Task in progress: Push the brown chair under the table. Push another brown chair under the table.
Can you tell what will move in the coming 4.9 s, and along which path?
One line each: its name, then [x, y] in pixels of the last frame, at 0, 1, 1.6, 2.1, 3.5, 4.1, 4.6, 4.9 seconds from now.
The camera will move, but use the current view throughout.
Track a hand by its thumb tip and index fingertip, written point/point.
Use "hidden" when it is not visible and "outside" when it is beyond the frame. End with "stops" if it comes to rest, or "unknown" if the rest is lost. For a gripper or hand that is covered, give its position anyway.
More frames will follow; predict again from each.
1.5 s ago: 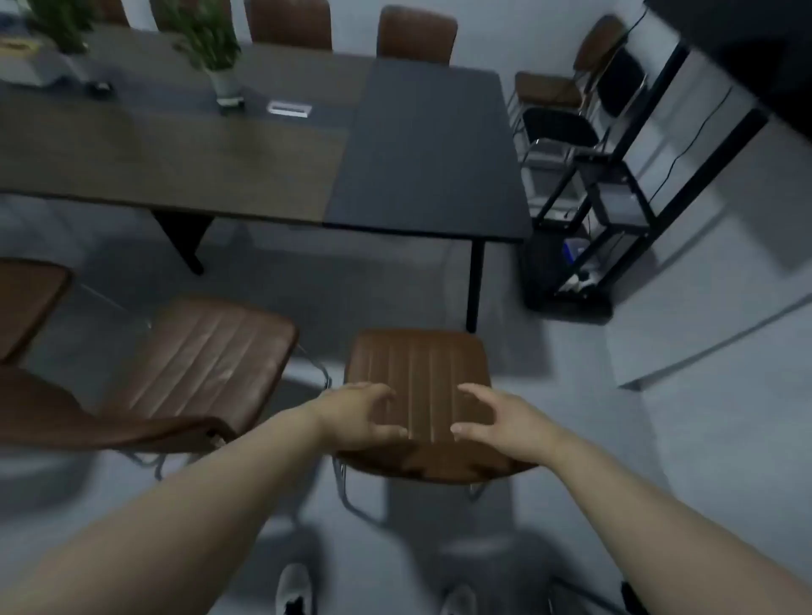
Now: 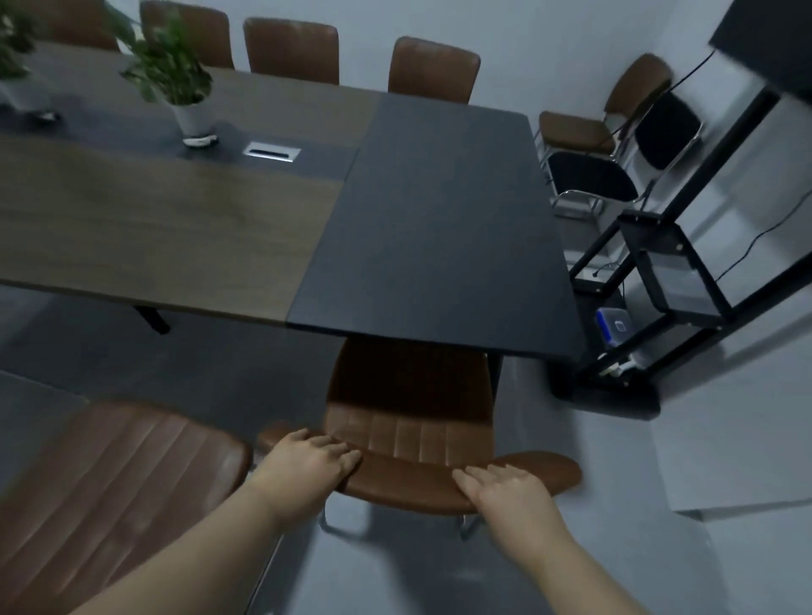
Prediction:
brown leather chair: [412, 437] [432, 394] [451, 383] stops
brown leather chair: [108, 501] [108, 501] [108, 501] [108, 501] [119, 417] [178, 364] [201, 358] [195, 354]
left hand: [328, 479]/[361, 454] [374, 360]/[393, 352] [143, 406]/[153, 337] outside outside [18, 337]/[55, 312] [46, 321]/[75, 308] [46, 320]/[73, 293]
right hand: [511, 559]/[471, 506] [499, 386]/[481, 372] [242, 411]/[273, 329] outside [35, 504]/outside [174, 359]/[133, 326] [208, 333]/[166, 307] [182, 335]/[156, 301]

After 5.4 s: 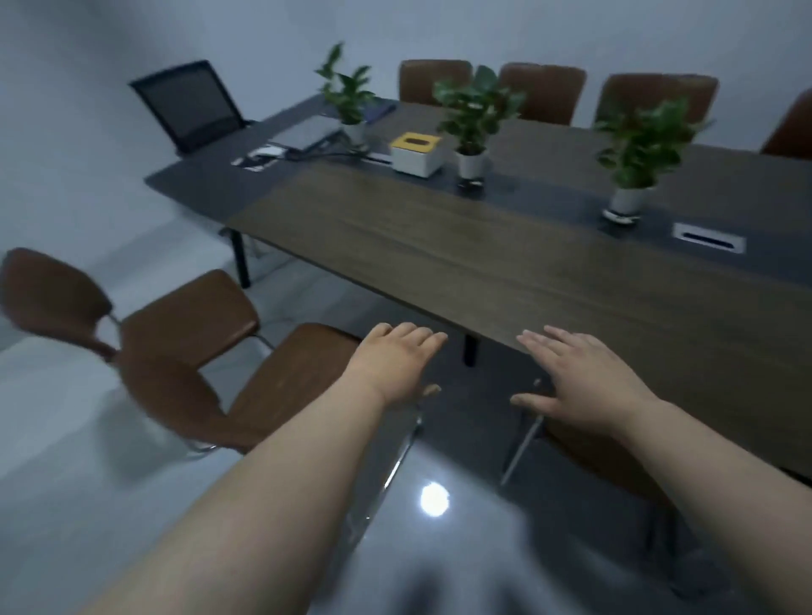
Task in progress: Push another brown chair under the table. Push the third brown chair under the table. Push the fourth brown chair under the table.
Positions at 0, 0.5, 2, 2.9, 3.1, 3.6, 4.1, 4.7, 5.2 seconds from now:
brown leather chair: [247, 393] [247, 393] [297, 325] [333, 301] [333, 302] [337, 303] [322, 292] stops
left hand: [443, 383]/[447, 325] [88, 439]/[98, 402] [221, 319]/[241, 320] [282, 265]/[295, 266] [276, 270]/[286, 269] [281, 271]/[292, 269] [214, 236]/[239, 222] outside/[16, 221] outside/[11, 262]
right hand: [512, 397]/[517, 334] [143, 447]/[178, 396] [282, 354]/[280, 340] [333, 291]/[334, 280] [336, 295]/[337, 284] [343, 295]/[341, 285] [260, 249]/[299, 232] [5, 254]/[54, 240] outside/[12, 286]

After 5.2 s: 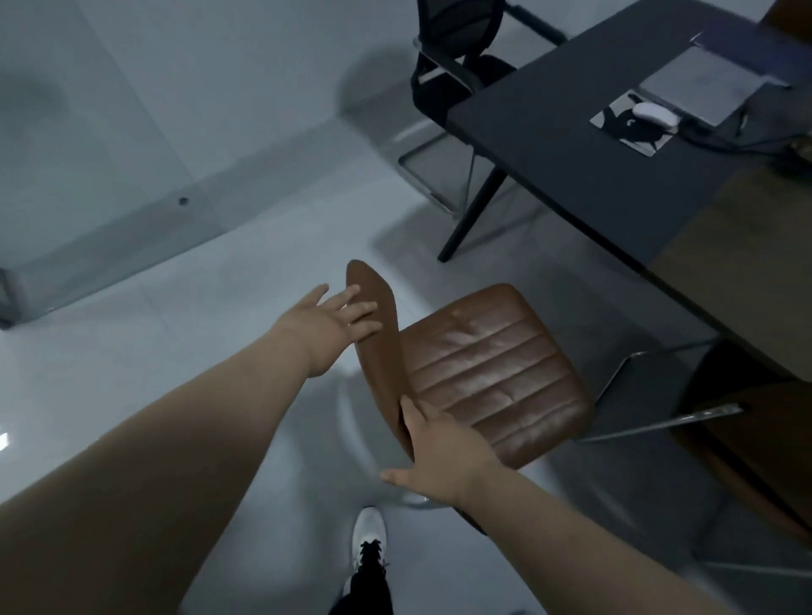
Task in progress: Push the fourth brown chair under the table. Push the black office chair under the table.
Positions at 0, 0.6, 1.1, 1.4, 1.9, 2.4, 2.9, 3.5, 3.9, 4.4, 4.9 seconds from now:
brown leather chair: [463, 380] [473, 366] [559, 332] [585, 326] [595, 313] [596, 318] outside stops
left hand: [316, 339]/[377, 318] [389, 329]/[409, 327] [519, 312]/[526, 316] [581, 280]/[584, 283] [590, 253]/[600, 254] [585, 254]/[614, 252] [581, 141]/[573, 135] outside outside outside outside
right hand: [382, 470]/[405, 390] [464, 450]/[441, 376] [635, 404]/[605, 352] [680, 365]/[661, 324] [699, 323]/[683, 293] [695, 334]/[674, 297] [632, 151]/[642, 139] outside outside outside outside

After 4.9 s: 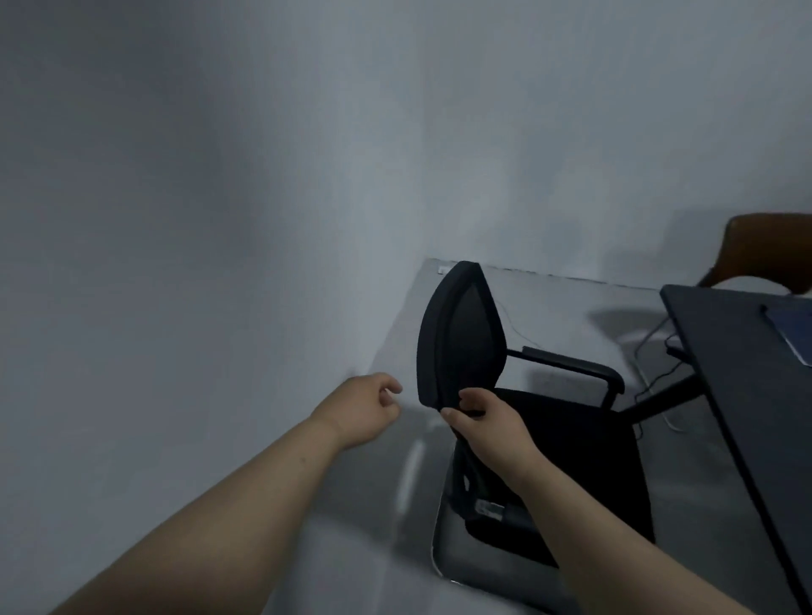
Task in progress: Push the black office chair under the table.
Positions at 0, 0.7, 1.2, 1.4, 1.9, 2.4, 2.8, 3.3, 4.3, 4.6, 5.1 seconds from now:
black mesh office chair: [507, 412] [507, 412] [500, 419] [499, 415] [501, 412] [540, 418] [568, 419] [572, 410] [608, 403] [608, 401] [630, 402]
left hand: [398, 402]/[400, 391] [449, 289]/[463, 286] [452, 298]/[468, 309] [426, 293]/[460, 306] [449, 294]/[460, 304] [494, 303]/[506, 314] [525, 317]/[539, 323] [534, 318]/[550, 322] [580, 323]/[595, 332] [583, 324]/[598, 332] [609, 332]/[627, 342]
right hand: [443, 408]/[459, 391] [433, 313]/[458, 310] [427, 303]/[470, 312] [414, 318]/[459, 313] [433, 339]/[452, 341] [484, 363]/[504, 356] [525, 373]/[545, 368] [534, 369]/[553, 366] [587, 389]/[607, 377] [587, 391]/[609, 376] [618, 405]/[644, 390]

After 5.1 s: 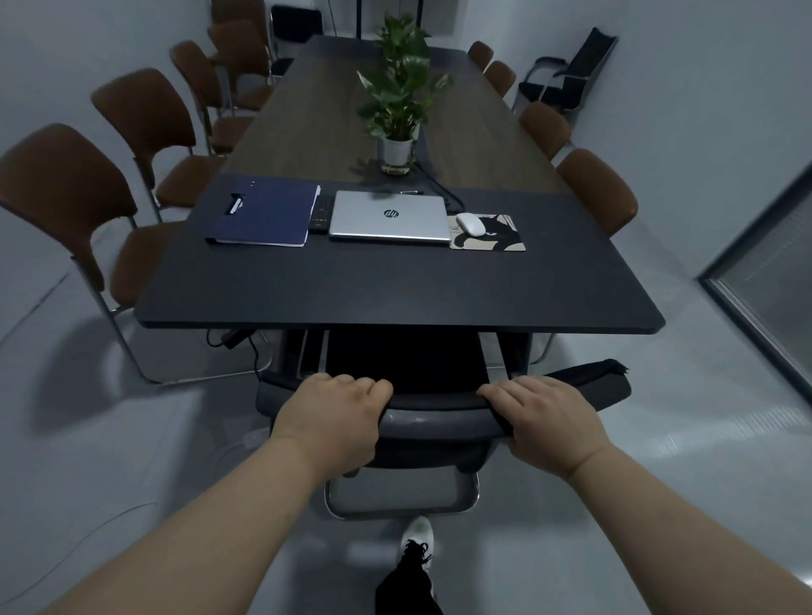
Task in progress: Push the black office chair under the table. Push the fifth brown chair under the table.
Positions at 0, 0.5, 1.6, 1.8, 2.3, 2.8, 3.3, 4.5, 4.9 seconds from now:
black mesh office chair: [429, 408] [433, 392] [432, 379] [434, 383] [380, 288] stops
brown leather chair: [89, 216] [89, 216] [89, 216] [89, 216] [89, 216] [89, 216] [89, 216] [102, 196] [107, 202]
left hand: [362, 418]/[380, 395] [365, 387]/[383, 369] [371, 366]/[386, 345] [382, 375]/[387, 337] outside outside outside outside/[20, 118] [46, 138]/[74, 146]
right hand: [513, 429]/[488, 391] [504, 401]/[482, 366] [502, 375]/[478, 353] [495, 392]/[474, 354] [73, 377]/[123, 314] outside outside outside/[23, 157] [1, 159]/[39, 158]

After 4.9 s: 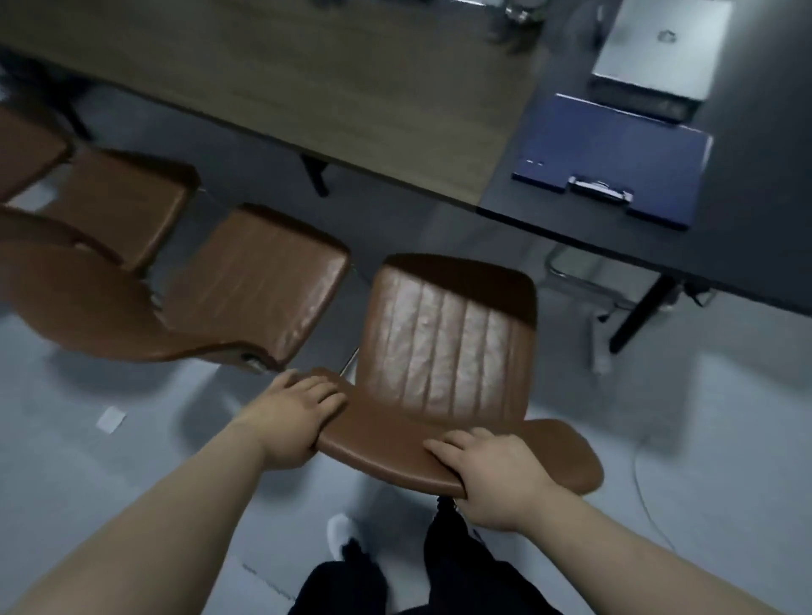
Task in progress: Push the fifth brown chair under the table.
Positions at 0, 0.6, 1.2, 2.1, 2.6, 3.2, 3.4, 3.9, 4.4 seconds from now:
brown leather chair: [438, 380] [427, 383] [457, 327] [457, 271] [456, 267] [470, 259] [469, 260] [458, 251] [464, 244]
left hand: [324, 434]/[348, 391] [293, 440]/[334, 422] [343, 337]/[380, 324] [370, 231]/[404, 219] [370, 231]/[399, 222] [389, 199]/[405, 196] [390, 197]/[406, 195] [287, 219]/[319, 189] [62, 219]/[81, 172]
right hand: [449, 489]/[424, 434] [488, 517]/[480, 459] [511, 413]/[501, 372] [504, 297]/[497, 281] [514, 289]/[505, 260] [515, 255]/[509, 237] [511, 259]/[505, 241] [472, 249]/[488, 211] [128, 247]/[159, 184]

